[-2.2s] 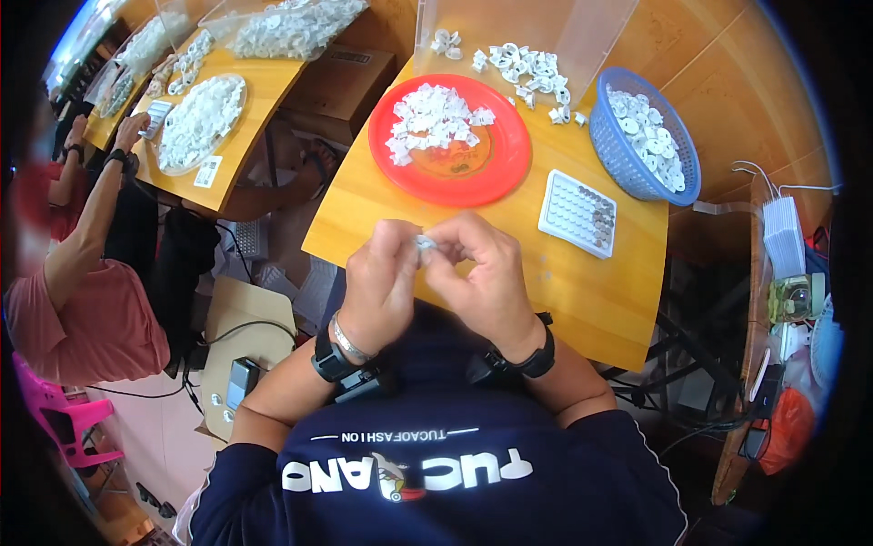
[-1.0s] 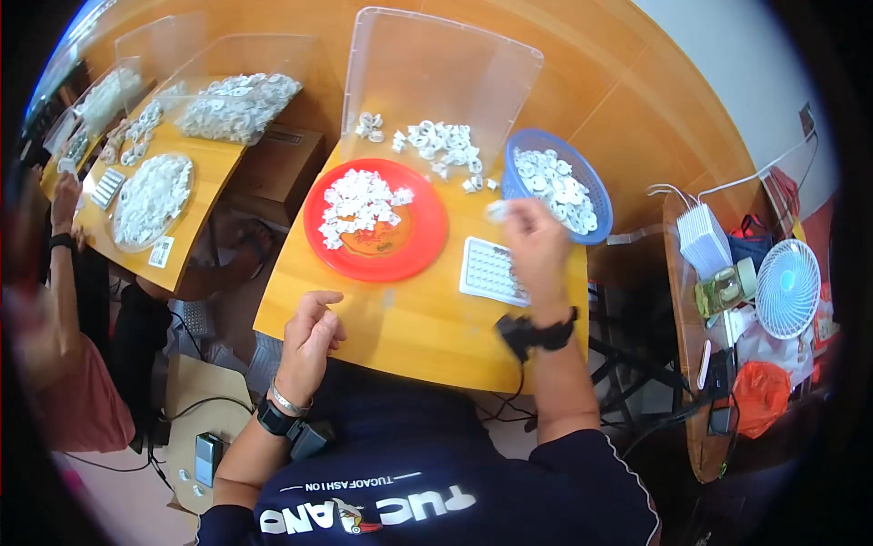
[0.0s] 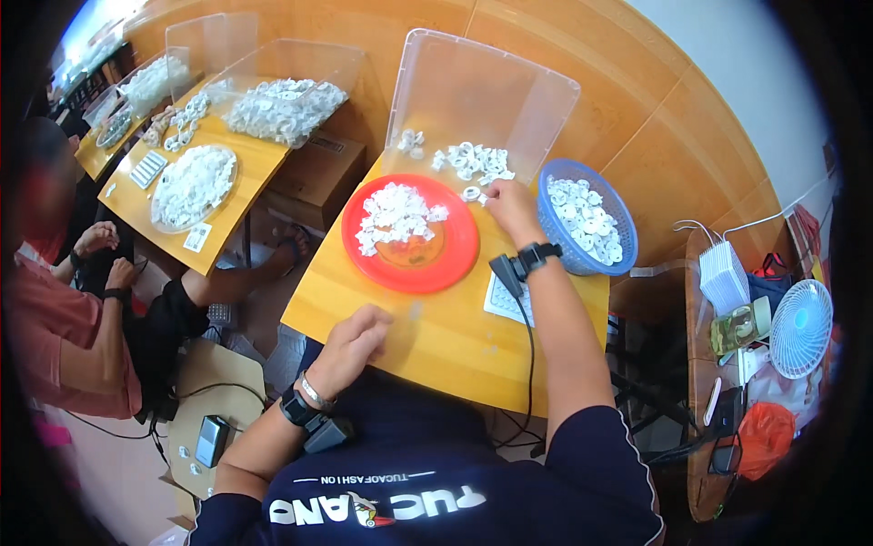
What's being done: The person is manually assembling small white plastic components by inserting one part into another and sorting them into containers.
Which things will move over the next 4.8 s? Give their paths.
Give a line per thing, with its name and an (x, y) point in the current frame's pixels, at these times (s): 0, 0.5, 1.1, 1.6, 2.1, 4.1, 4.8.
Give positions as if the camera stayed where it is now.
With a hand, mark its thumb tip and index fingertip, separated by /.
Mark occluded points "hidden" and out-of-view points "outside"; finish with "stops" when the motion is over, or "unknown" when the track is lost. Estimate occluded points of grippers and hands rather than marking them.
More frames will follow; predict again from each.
round white plastic housing: (484, 198) (417, 294) (409, 302) (397, 315) (373, 308) (381, 330) (385, 332)
left hand: (380, 327)/(390, 324) (393, 283)/(417, 289) (390, 298)/(403, 292) (383, 310)/(399, 307) (357, 306)/(369, 306) (363, 323)/(379, 323) (373, 327)/(381, 327)
right hand: (492, 203)/(491, 200) (443, 302)/(433, 300) (413, 315)/(419, 290) (408, 328)/(399, 297) (423, 251)/(424, 242) (416, 325)/(416, 316) (400, 333)/(405, 332)

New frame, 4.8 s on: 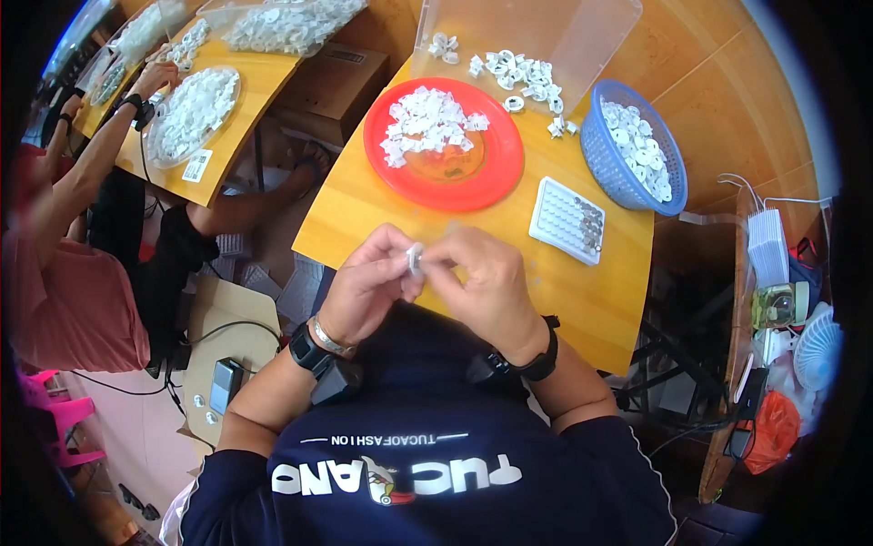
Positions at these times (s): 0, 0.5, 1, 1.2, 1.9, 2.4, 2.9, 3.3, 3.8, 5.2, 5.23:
small button cell battery: hidden hidden hidden hidden hidden hidden hidden (576, 219) (541, 227) (421, 260) (421, 260)
right hand: (433, 261)/(441, 260) (437, 262)/(439, 260) (426, 258)/(427, 256) (438, 259)/(434, 255) (593, 234)/(593, 229) (582, 226)/(583, 218) (582, 223)/(580, 217) (580, 223)/(581, 220) (546, 229)/(547, 227) (437, 261)/(437, 258) (438, 261)/(438, 259)

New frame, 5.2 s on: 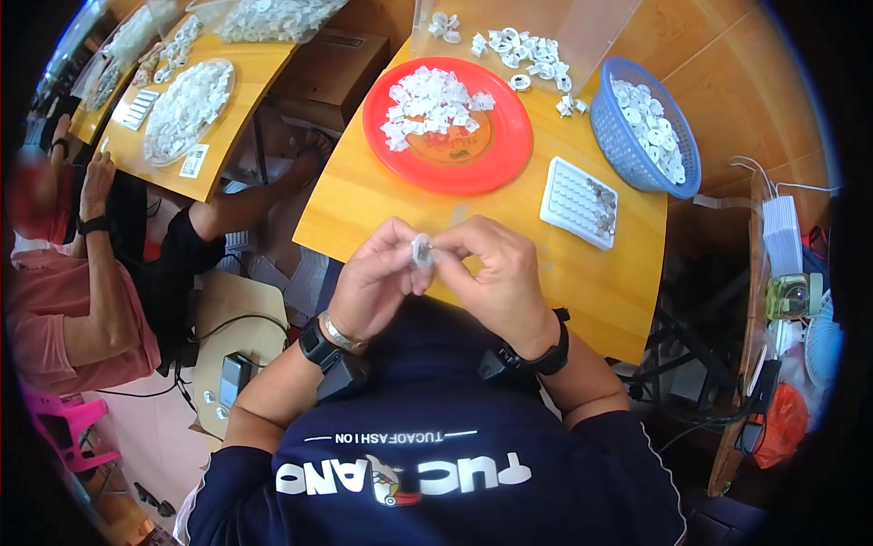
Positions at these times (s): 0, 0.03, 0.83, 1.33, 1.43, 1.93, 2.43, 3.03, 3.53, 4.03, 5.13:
round white plastic housing: (421, 251) (421, 252) (426, 263) (429, 267) (427, 268) (424, 267) (422, 257) (417, 250) (418, 241) (413, 246) (402, 225)
left hand: (403, 243)/(416, 244) (403, 244)/(416, 244) (413, 253)/(420, 254) (412, 254)/(422, 259) (409, 254)/(419, 259) (412, 254)/(423, 258) (406, 238)/(421, 247) (402, 238)/(417, 246) (403, 226)/(420, 236) (403, 227)/(415, 234) (384, 218)/(397, 220)
right hand: (445, 249)/(445, 246) (445, 250)/(445, 247) (445, 259)/(449, 256) (441, 266)/(445, 263) (439, 266)/(446, 263) (434, 263)/(446, 261) (432, 255)/(441, 253) (422, 249)/(427, 245) (421, 232)/(418, 235) (420, 226)/(422, 236) (470, 131)/(478, 128)

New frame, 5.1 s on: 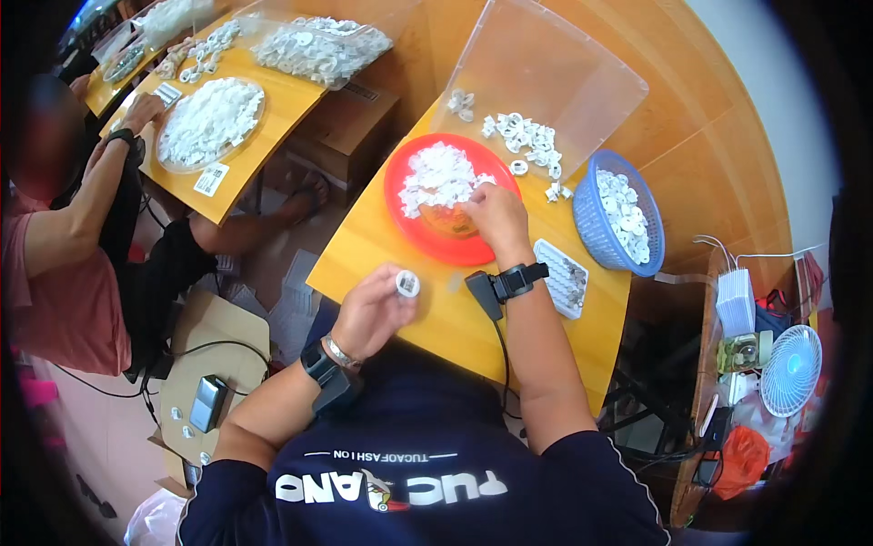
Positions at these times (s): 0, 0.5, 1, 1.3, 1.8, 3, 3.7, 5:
round white plastic housing: (406, 284) (406, 284) (430, 298) (430, 299) (423, 295) (430, 300) (432, 288) (597, 212)
small white plastic insert: hidden (466, 216) (447, 272) (447, 272) (430, 286) (430, 299) (432, 287) hidden
left hand: (392, 276)/(402, 279) (390, 273)/(399, 281) (414, 285)/(426, 294) (415, 289)/(425, 295) (405, 284)/(418, 290) (420, 287)/(428, 290) (425, 295)/(434, 279) (391, 283)/(400, 272)
right hand: (468, 206)/(475, 204) (474, 213)/(475, 217) (459, 268)/(448, 258) (457, 274)/(451, 267) (443, 285)/(435, 281) (438, 300)/(441, 291) (445, 296)/(450, 288) (606, 222)/(606, 215)

